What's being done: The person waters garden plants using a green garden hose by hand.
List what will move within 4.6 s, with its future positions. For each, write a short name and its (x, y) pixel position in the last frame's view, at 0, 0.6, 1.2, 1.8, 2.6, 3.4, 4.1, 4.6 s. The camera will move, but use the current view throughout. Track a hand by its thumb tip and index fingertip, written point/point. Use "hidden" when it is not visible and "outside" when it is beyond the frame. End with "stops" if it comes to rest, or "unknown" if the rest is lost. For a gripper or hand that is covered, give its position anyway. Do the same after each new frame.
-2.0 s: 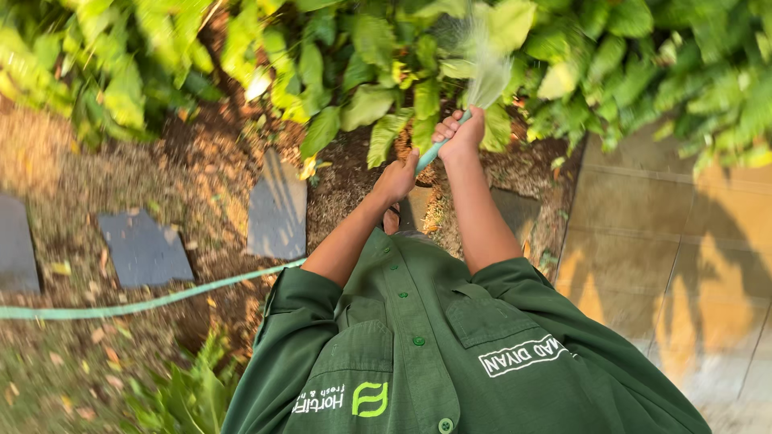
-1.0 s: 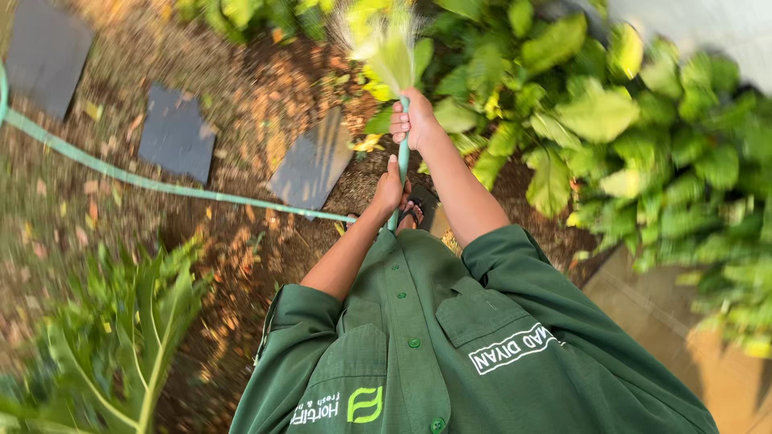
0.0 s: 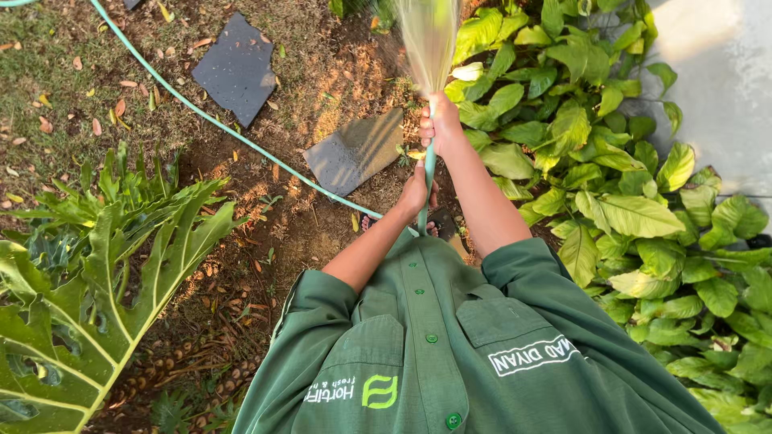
green garden hose: (429, 163) (393, 134) (362, 98) outside outside outside outside outside
left hand: (419, 163)/(435, 191) (402, 152)/(406, 158) (366, 114)/(365, 141) outside/(342, 5) outside outside outside outside
right hand: (432, 94)/(430, 113) (391, 39)/(391, 59) (365, 13)/(365, 31) outside outside outside outside outside

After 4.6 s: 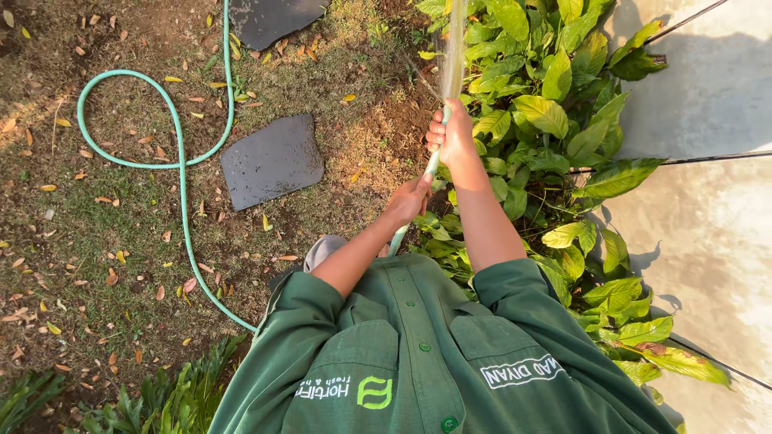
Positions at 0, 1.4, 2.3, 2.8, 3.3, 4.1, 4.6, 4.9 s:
green garden hose: (432, 164) (326, 98) (392, 96) (407, 71) (346, 8) outside outside outside
left hand: (429, 176)/(427, 198) (272, 50)/(287, 71) (353, 13)/(364, 31) outside outside outside outside outside
right hand: (449, 99)/(443, 118) (348, 15)/(341, 31) (409, 7)/(398, 27) outside/(407, 5) outside outside outside outside

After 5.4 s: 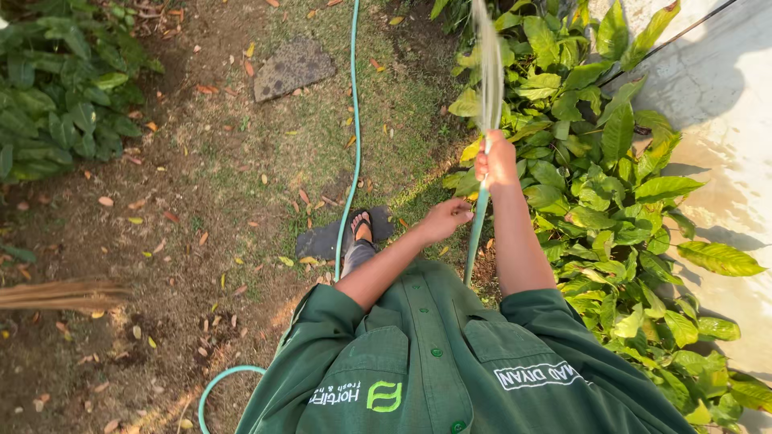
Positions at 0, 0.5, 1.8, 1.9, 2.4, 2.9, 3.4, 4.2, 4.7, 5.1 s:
green garden hose: (479, 217) (451, 137) outside outside outside outside outside outside outside outside
left hand: (471, 215)/(470, 209) (400, 91)/(404, 88) outside outside outside outside outside outside outside outside
right hand: (491, 129)/(484, 146) (466, 50)/(457, 68) outside outside outside outside outside outside outside outside

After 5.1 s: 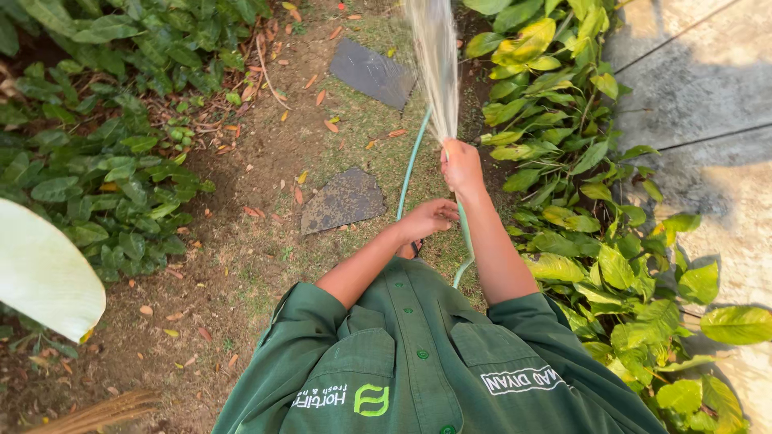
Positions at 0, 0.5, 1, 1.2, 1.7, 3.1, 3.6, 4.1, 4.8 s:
green garden hose: (466, 229) (386, 263) (361, 288) (354, 287) (347, 286) (326, 258) (336, 290) (340, 289) (344, 285)
left hand: (447, 225)/(456, 210) (385, 244)/(387, 236) (357, 259)/(362, 249) (351, 256)/(357, 244) (342, 259)/(345, 249) (339, 263)/(342, 241) (351, 262)/(354, 252) (343, 252)/(347, 242) (339, 240)/(341, 226)
right hand: (449, 140)/(444, 160) (323, 189)/(328, 209) (287, 211)/(292, 229) (278, 209)/(287, 226) (266, 220)/(275, 236) (289, 191)/(289, 208) (278, 214)/(280, 232) (274, 220)/(280, 235) (270, 220)/(276, 235)

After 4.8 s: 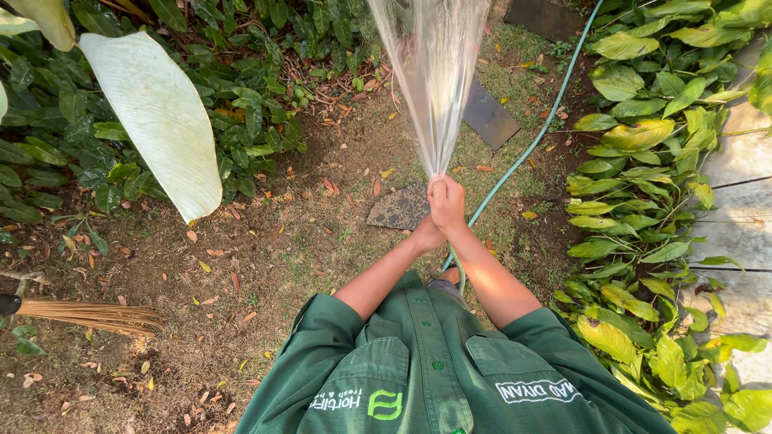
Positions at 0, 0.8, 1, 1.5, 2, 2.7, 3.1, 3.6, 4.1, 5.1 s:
green garden hose: (458, 265) (453, 259) (450, 253) (461, 230) (444, 264) (397, 250) (403, 258) (418, 259) (440, 267) (439, 284)
left hand: (457, 226)/(460, 216) (451, 223)/(454, 216) (451, 221)/(452, 219) (455, 226)/(452, 209) (431, 222)/(428, 207) (385, 210)/(388, 210) (391, 213)/(389, 212) (402, 210)/(403, 214) (419, 219)/(418, 217) (418, 225)/(413, 226)
right hand: (436, 177)/(430, 193) (430, 174)/(425, 190) (439, 168)/(432, 184) (413, 188)/(411, 199) (395, 193)/(394, 205) (348, 189)/(351, 200) (356, 196)/(360, 210) (366, 190)/(369, 200) (386, 209)/(391, 222) (388, 217)/(394, 228)

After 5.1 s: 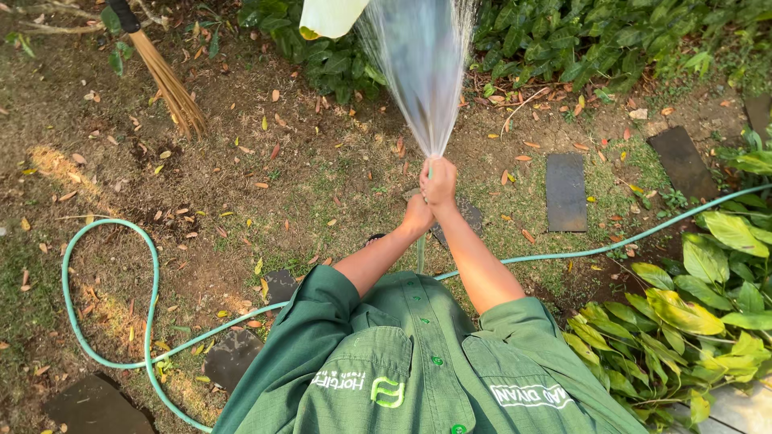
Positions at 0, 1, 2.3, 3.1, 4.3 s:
green garden hose: (421, 253) (442, 258) (491, 292) (506, 397) (478, 304)
left hand: (445, 200)/(440, 200) (486, 232)/(473, 242) (545, 322)/(533, 314) (534, 422)/(526, 417) (487, 349)/(480, 342)
right hand: (431, 164)/(427, 176) (526, 191)/(510, 196) (631, 336)/(600, 315) outside/(598, 433) (542, 392)/(532, 371)

